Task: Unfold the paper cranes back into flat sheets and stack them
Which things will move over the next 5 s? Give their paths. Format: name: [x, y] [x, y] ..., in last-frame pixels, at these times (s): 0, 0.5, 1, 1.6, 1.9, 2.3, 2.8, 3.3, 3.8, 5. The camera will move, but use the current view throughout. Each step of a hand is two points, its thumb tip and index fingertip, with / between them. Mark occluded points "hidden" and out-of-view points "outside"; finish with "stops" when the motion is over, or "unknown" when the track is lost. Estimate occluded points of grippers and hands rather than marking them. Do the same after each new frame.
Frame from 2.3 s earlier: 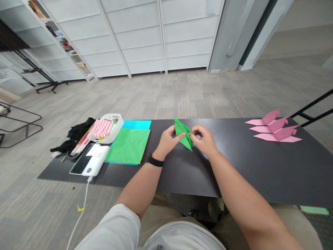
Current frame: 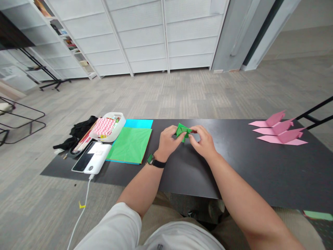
green origami paper: [183, 131] [188, 129] [189, 130] [188, 129] [188, 130] [188, 131] [188, 134] [183, 130] [190, 125] [192, 126]
left hand: [186, 133]/[184, 134] [184, 132]/[182, 125] [184, 132]/[181, 125] [181, 129]/[184, 133] [185, 132]/[183, 127] [187, 134]/[186, 125] [182, 128]/[181, 130] [178, 124]/[177, 126] [159, 118]/[173, 120] [170, 122]/[167, 120]
right hand: [190, 136]/[188, 133] [195, 131]/[195, 132] [194, 132]/[194, 125] [195, 131]/[194, 133] [196, 130]/[193, 128] [192, 133]/[194, 131] [200, 126]/[197, 122] [190, 132]/[189, 134] [198, 125]/[199, 130] [211, 121]/[211, 123]

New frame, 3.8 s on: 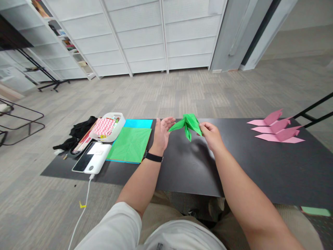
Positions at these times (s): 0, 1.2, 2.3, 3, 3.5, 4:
green origami paper: [189, 124] [191, 125] [179, 133] [184, 133] [190, 125] [192, 133]
left hand: [159, 118]/[173, 119] [170, 121]/[166, 119] [166, 121]/[167, 125] [168, 121]/[167, 125] [169, 122]/[169, 122] [174, 138]/[179, 139]
right hand: [197, 124]/[199, 129] [210, 120]/[209, 122] [197, 132]/[198, 123] [204, 126]/[206, 120] [214, 119]/[217, 114] [206, 132]/[207, 129]

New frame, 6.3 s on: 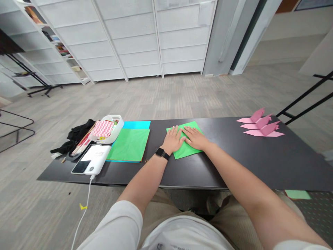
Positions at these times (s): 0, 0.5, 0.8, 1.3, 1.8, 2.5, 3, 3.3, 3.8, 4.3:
green origami paper: [186, 140] [189, 139] [186, 140] [189, 140] [188, 140] [187, 140] [189, 139] [189, 139] [178, 114] [131, 140]
left hand: [184, 138]/[181, 129] [185, 138]/[184, 130] [185, 138]/[184, 130] [185, 139]/[184, 130] [185, 138]/[183, 129] [177, 159]/[180, 144] [190, 160]/[186, 153] [186, 156]/[183, 156] [152, 120]/[152, 123] [110, 144]/[110, 149]
right hand: [184, 139]/[182, 130] [199, 126]/[201, 118] [196, 142]/[193, 133] [221, 143]/[219, 133] [199, 146]/[196, 138] [200, 146]/[196, 139] [200, 145]/[197, 139] [201, 142]/[197, 137] [224, 129]/[219, 126] [226, 125]/[216, 125]

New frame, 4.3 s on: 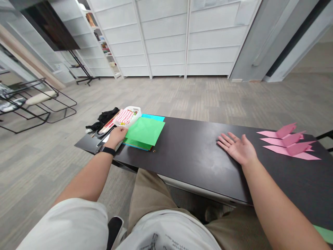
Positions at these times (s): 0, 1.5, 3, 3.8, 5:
pink paper crane: [293, 151] [293, 151] [283, 151] [197, 129] [201, 133]
left hand: [128, 130]/[127, 134] [166, 134]/[165, 127] [194, 127]/[195, 125] [196, 127]/[194, 128] [199, 132]/[198, 131]
right hand: [242, 134]/[230, 132] [241, 134]/[229, 133] [296, 154]/[295, 157] [207, 125]/[206, 124] [208, 123]/[207, 124]

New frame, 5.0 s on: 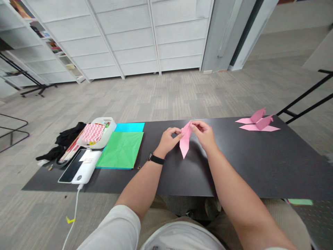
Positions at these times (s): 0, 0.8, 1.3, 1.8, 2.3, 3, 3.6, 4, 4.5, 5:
pink paper crane: [185, 136] [181, 129] [178, 129] [179, 128] [181, 126] [183, 125] [184, 127] [184, 127] [180, 128] [177, 130]
left hand: [183, 134]/[182, 134] [179, 129]/[177, 127] [177, 128]/[176, 128] [178, 129]/[176, 128] [181, 132]/[178, 124] [183, 132]/[181, 131] [180, 131]/[181, 129] [181, 132]/[181, 131] [179, 130]/[179, 129] [176, 132]/[180, 129]
right hand: [190, 125]/[190, 125] [183, 131]/[183, 130] [180, 133]/[181, 132] [182, 130]/[182, 129] [184, 128]/[184, 127] [180, 133]/[184, 130] [182, 132]/[183, 130] [184, 131]/[184, 128] [184, 131]/[183, 133] [182, 135]/[180, 135]

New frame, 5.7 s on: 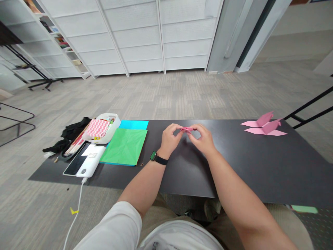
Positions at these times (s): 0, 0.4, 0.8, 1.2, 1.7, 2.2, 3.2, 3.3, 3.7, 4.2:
pink paper crane: [186, 130] [192, 134] [192, 134] [191, 131] [190, 133] [188, 132] [184, 129] [185, 129] [183, 129] [182, 131]
left hand: [186, 130]/[184, 130] [187, 135]/[187, 136] [186, 136]/[188, 136] [187, 133]/[189, 130] [186, 133]/[189, 133] [185, 132]/[188, 132] [184, 129]/[181, 132] [185, 130]/[183, 130] stops

